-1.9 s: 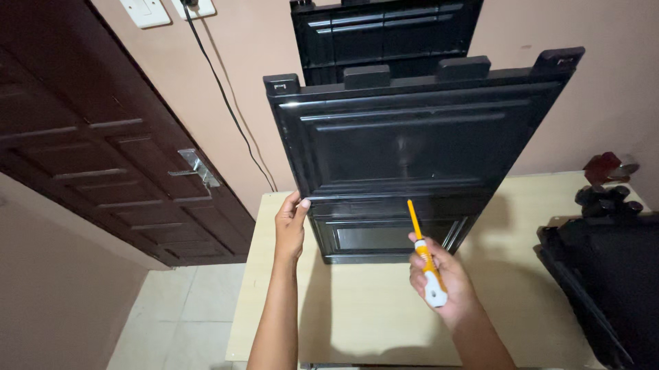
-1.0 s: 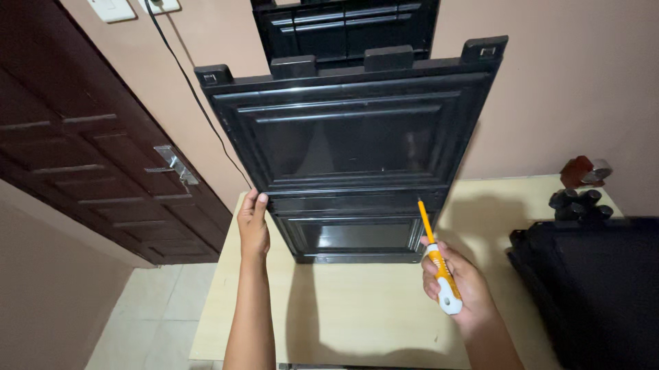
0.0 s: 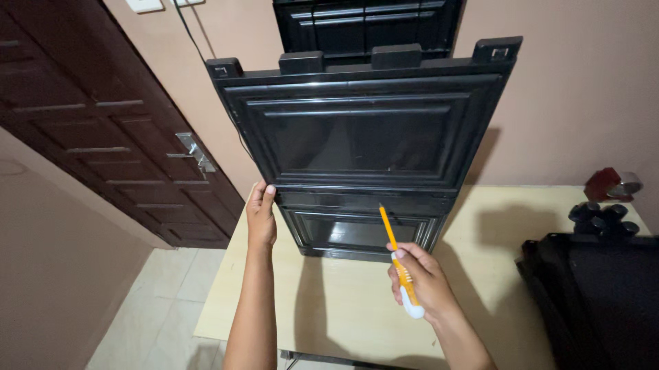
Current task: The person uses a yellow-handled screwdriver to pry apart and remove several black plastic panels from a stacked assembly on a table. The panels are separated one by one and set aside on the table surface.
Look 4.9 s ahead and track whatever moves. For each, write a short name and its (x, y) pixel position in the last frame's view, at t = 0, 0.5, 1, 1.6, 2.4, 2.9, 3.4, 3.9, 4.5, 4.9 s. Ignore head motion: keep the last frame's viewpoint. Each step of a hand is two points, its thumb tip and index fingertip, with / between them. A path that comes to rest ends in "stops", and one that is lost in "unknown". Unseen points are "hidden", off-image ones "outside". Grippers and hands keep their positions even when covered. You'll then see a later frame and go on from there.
yellow and white screwdriver: (399, 264) (383, 241) (344, 249) (326, 226) (334, 232) (358, 250) (494, 275) (539, 288) (453, 271) (398, 278)
black plastic tabbed panel: (360, 136) (360, 136) (361, 134) (354, 132) (339, 128) (342, 119) (362, 119) (368, 149) (204, 197) (206, 240)
left hand: (270, 188)/(272, 178) (273, 189)/(274, 179) (277, 186)/(278, 177) (273, 185)/(276, 175) (268, 157)/(270, 150) (257, 133)/(259, 123) (261, 129)/(268, 124) (266, 165)/(273, 161) (175, 259)/(185, 248) (190, 301)/(198, 295)
right hand: (400, 251)/(388, 249) (377, 240)/(377, 233) (342, 243)/(336, 240) (317, 227)/(325, 216) (326, 228)/(328, 226) (354, 250)/(352, 245) (471, 267)/(475, 266) (526, 271)/(529, 265) (437, 263)/(441, 256) (384, 269)/(387, 263)

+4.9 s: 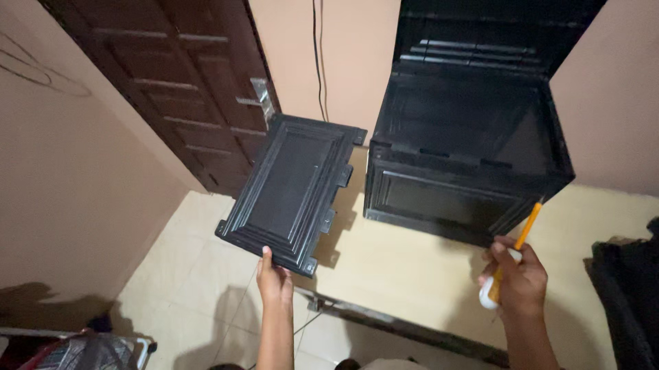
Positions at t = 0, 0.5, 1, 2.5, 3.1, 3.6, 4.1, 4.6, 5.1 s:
yellow and white screwdriver: (512, 257) (510, 182) (518, 178) (550, 207) (541, 211) (574, 210) (583, 139) (577, 158) (615, 210)
black plastic tabbed panel: (292, 191) (298, 228) (305, 228) (312, 229) (307, 228) stops
black plastic cabinet assembly: (468, 134) (468, 134) (468, 134) (468, 134) (468, 134) (468, 134) (476, 143) (475, 157) (486, 172)
left hand: (266, 249)/(271, 245) (284, 270)/(286, 270) (296, 271)/(297, 267) (309, 272)/(308, 290) (337, 220)/(326, 227) (392, 148)/(369, 140) (400, 116)/(380, 121) (391, 133)/(378, 135) (396, 158)/(375, 153)
right hand: (496, 246)/(498, 241) (494, 180)/(512, 166) (498, 181)/(521, 167) (523, 209)/(546, 193) (517, 209)/(539, 195) (551, 207)/(569, 185) (567, 149)/(582, 142) (572, 167)/(581, 157) (593, 211)/(616, 201)

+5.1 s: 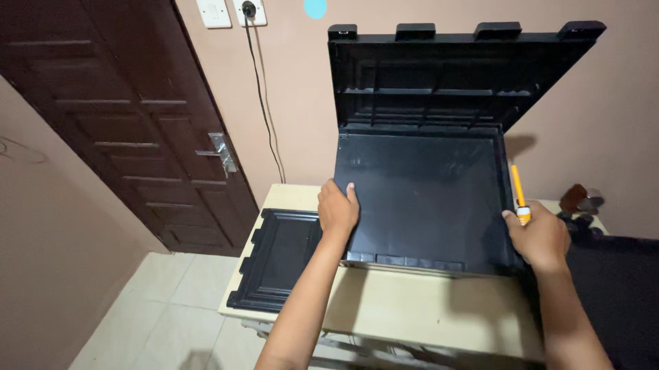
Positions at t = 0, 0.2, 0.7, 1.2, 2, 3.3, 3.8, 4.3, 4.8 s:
yellow and white screwdriver: (523, 211) (542, 221) (553, 203) (571, 219) (563, 261) (415, 230) (366, 219) (358, 220) (353, 220)
black plastic cabinet assembly: (424, 190) (419, 191) (427, 211) (443, 250) (437, 247) (429, 244) (422, 239) stops
left hand: (351, 186)/(334, 183) (346, 194)/(326, 188) (339, 230)/(318, 215) (318, 221)/(333, 210) (331, 244)/(349, 226) (335, 238)/(335, 243) stops
right hand: (508, 213)/(522, 204) (521, 215)/(527, 210) (568, 177)/(535, 180) (595, 214)/(573, 230) (547, 267)/(541, 244) (432, 239)/(408, 222) (375, 222)/(364, 218) (372, 218)/(360, 217) (369, 215)/(359, 216)

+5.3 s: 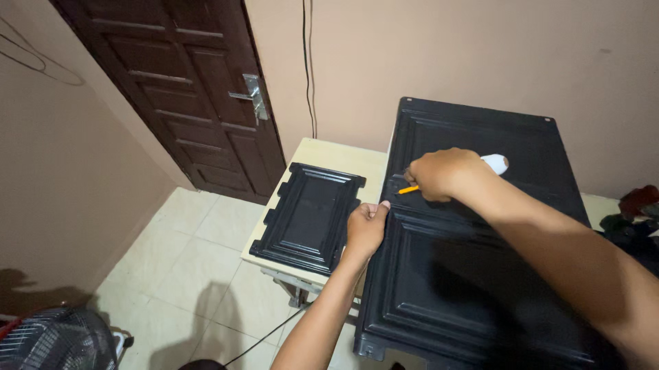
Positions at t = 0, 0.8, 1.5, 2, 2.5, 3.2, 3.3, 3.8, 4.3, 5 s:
yellow and white screwdriver: (414, 189) (415, 195) (408, 193) (417, 199) (480, 164) (512, 200) (545, 209) (633, 254) (625, 239) (623, 235)
black plastic cabinet assembly: (474, 218) (474, 218) (474, 218) (474, 218) (474, 218) (474, 218) (474, 218) (478, 223) (502, 223) (504, 222)
left hand: (386, 203)/(384, 213) (387, 200)/(389, 211) (387, 198)/(392, 212) (387, 198)/(393, 211) (386, 199)/(393, 211) (385, 194)/(389, 201) (384, 192)/(387, 199) (392, 196)/(368, 185) outside/(610, 354) outside/(613, 360)
right hand: (438, 193)/(414, 185) (434, 196)/(416, 193) (435, 200)/(421, 197) (436, 200)/(416, 198) (430, 194)/(429, 197) (522, 206)/(506, 197) (556, 217)/(538, 205) (654, 269)/(631, 251) (645, 243)/(624, 232) (645, 241)/(618, 226)

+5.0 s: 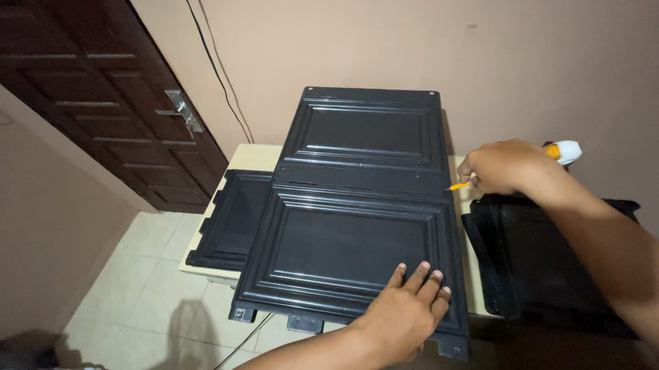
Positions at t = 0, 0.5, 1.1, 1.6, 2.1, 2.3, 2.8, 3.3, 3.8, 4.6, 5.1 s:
yellow and white screwdriver: (465, 185) (522, 155) (520, 159) (522, 171) (546, 174) (532, 167) (486, 166) (548, 159) (496, 148) (548, 179) (525, 159)
left hand: (415, 345)/(445, 291) (416, 341)/(445, 290) (411, 341)/(443, 291) (411, 343)/(441, 290) (409, 336)/(441, 286) (408, 339)/(441, 287) (406, 338)/(441, 288) (411, 337)/(443, 287) (412, 341)/(440, 295) (409, 344)/(442, 293) (410, 332)/(439, 290)
right hand: (478, 186)/(464, 178) (467, 183)/(463, 182) (460, 185)/(461, 184) (458, 193)/(457, 191) (466, 192)/(460, 190) (463, 192)/(454, 189) (454, 195)/(456, 195) (473, 184)/(465, 185) (459, 187)/(458, 186) (468, 197)/(460, 193) (464, 194)/(459, 192)

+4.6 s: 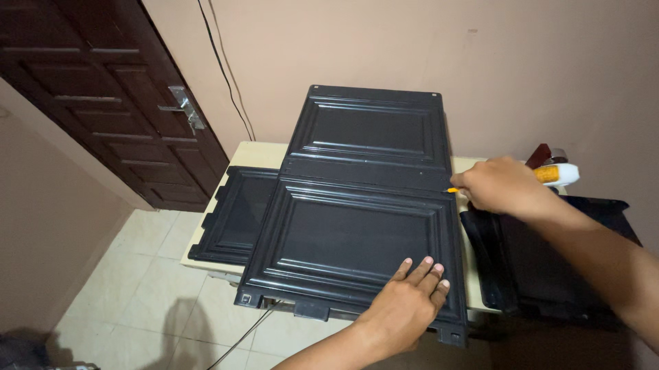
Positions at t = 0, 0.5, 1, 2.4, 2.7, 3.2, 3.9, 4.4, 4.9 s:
yellow and white screwdriver: (544, 175) (522, 156) (514, 151) (364, 179) (340, 175) (326, 170) (321, 159) (330, 160) (339, 161)
left hand: (411, 331)/(443, 282) (412, 319)/(440, 279) (410, 325)/(439, 280) (274, 238)/(264, 223) (278, 215)/(270, 196) (280, 199)/(272, 177) stops
right hand: (467, 192)/(460, 188) (463, 189)/(458, 187) (451, 183)/(447, 182) (369, 186)/(362, 180) (345, 182)/(336, 175) (334, 178)/(327, 167) (319, 164)/(325, 159) (324, 165)/(335, 161) (338, 165)/(343, 159)

